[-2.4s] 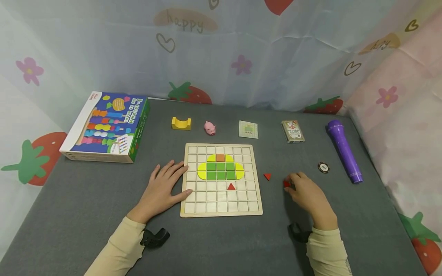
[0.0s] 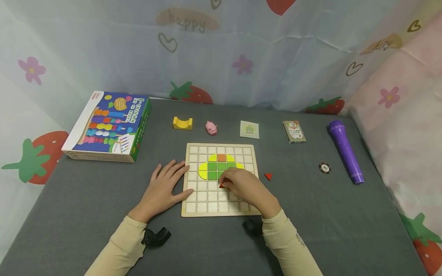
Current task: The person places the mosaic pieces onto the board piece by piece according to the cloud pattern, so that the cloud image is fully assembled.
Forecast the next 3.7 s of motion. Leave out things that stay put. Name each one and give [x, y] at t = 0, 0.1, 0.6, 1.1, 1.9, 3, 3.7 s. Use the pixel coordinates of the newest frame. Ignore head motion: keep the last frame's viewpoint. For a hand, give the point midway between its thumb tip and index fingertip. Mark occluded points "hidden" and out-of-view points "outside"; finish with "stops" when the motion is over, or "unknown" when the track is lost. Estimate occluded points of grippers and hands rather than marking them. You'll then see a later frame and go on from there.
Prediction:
red triangle mosaic piece: [269, 176] [269, 176] [269, 176] [269, 176] [268, 176] [262, 173] [230, 175]
right hand: [219, 182] [219, 182] [218, 183] [218, 182] [265, 174] [257, 171] [230, 171]

